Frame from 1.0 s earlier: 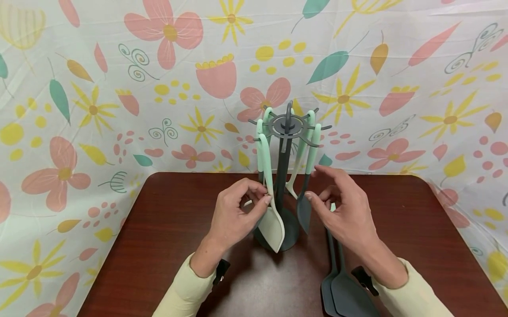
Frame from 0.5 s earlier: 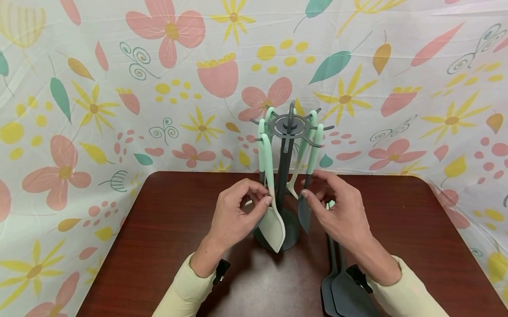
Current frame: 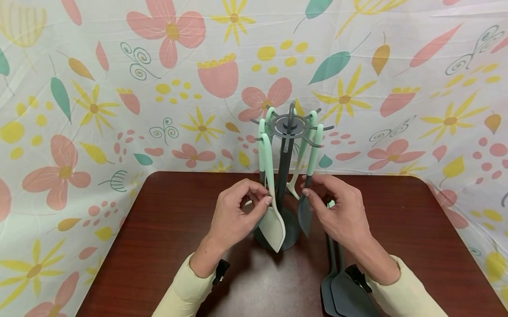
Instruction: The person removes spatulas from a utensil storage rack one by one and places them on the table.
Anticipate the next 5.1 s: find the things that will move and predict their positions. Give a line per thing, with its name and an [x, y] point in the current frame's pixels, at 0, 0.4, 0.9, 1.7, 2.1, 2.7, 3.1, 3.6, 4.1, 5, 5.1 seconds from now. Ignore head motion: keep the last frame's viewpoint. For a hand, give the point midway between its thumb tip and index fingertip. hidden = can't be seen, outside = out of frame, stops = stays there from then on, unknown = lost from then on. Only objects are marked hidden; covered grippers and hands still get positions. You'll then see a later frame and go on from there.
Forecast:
dark gray spatula with mint handle: [308, 180] [309, 182] [312, 181] [317, 180] [320, 180] [329, 181] [332, 185] [337, 188] [341, 192] [346, 207] [347, 210]
right hand: [312, 188] [313, 188] [315, 187] [319, 187] [322, 188] [331, 187] [335, 190] [341, 194] [345, 196] [352, 205] [353, 207]

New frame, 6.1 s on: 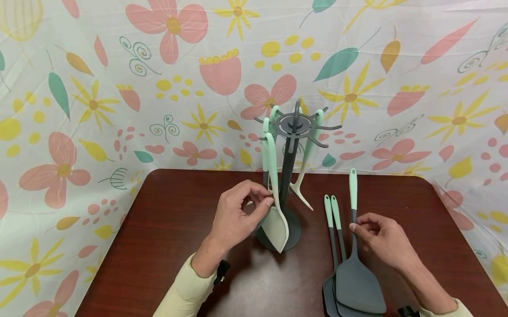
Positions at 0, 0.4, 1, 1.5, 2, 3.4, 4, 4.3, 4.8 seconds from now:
dark gray spatula with mint handle: [354, 234] [355, 241] [353, 247] [351, 251] stops
left hand: [278, 200] [277, 199] [277, 201] [277, 201] [277, 201] [278, 201] [283, 206] [290, 207] [295, 204]
right hand: [359, 225] [359, 232] [357, 240] [356, 243] [355, 245] [361, 247] [358, 240] [355, 237] [351, 240]

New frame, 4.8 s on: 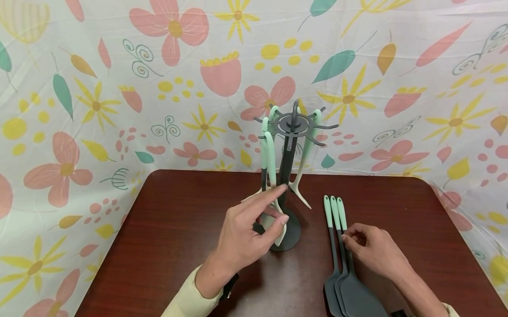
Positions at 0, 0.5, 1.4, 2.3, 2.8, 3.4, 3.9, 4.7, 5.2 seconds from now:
left hand: [294, 202] [291, 198] [292, 181] [295, 177] stops
right hand: [350, 239] [349, 243] [348, 244] [347, 228] [336, 202] [324, 180] [317, 171] [312, 171] [312, 169]

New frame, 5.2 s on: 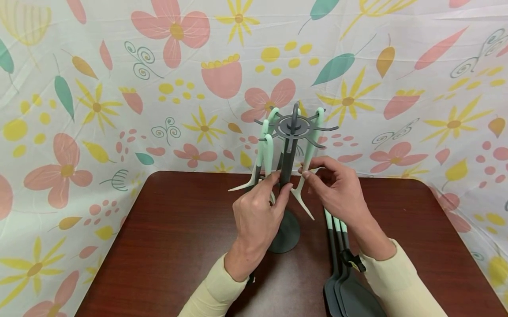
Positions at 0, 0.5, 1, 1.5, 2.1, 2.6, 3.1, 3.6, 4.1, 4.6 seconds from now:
cream spatula with mint handle: [306, 164] [310, 161] [318, 159] [328, 161] [344, 169] [354, 176] [359, 185] [360, 198] [362, 212] [364, 221]
right hand: [312, 170] [315, 167] [322, 165] [331, 167] [349, 174] [359, 180] [366, 187] [368, 192] [368, 201] [371, 209]

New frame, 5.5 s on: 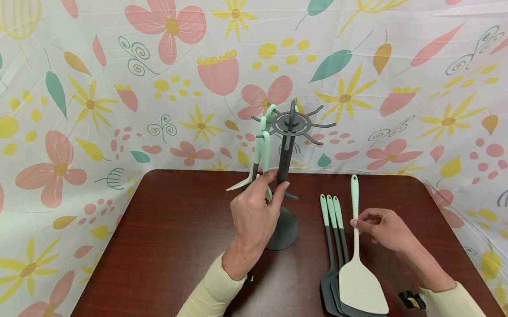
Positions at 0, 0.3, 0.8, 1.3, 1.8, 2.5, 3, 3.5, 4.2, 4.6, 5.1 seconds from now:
cream spatula with mint handle: [356, 236] [355, 238] [354, 243] [352, 247] stops
left hand: [292, 178] [292, 179] [291, 178] [292, 178] [292, 178] [291, 178] [292, 179] [291, 179] [291, 180] [288, 184] [289, 188]
right hand: [361, 223] [360, 226] [359, 232] [358, 238] [356, 239] [357, 239] [357, 240] [356, 239] [360, 222] [355, 218] [351, 211]

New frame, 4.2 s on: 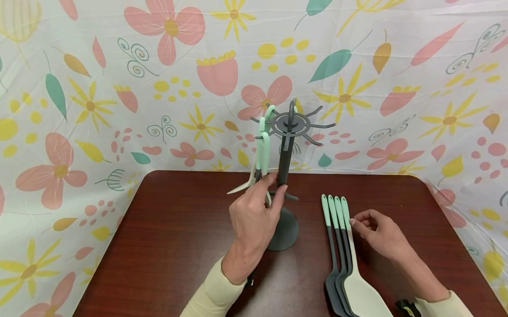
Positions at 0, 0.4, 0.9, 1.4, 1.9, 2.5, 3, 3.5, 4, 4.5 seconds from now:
left hand: [291, 181] [288, 184] [289, 189] [286, 191] [277, 192] [272, 191] [271, 189] [272, 187] [275, 183] [272, 182]
right hand: [360, 222] [356, 218] [352, 211] [346, 204] [342, 198] [338, 190] [327, 186] [314, 179] [305, 174] [297, 169]

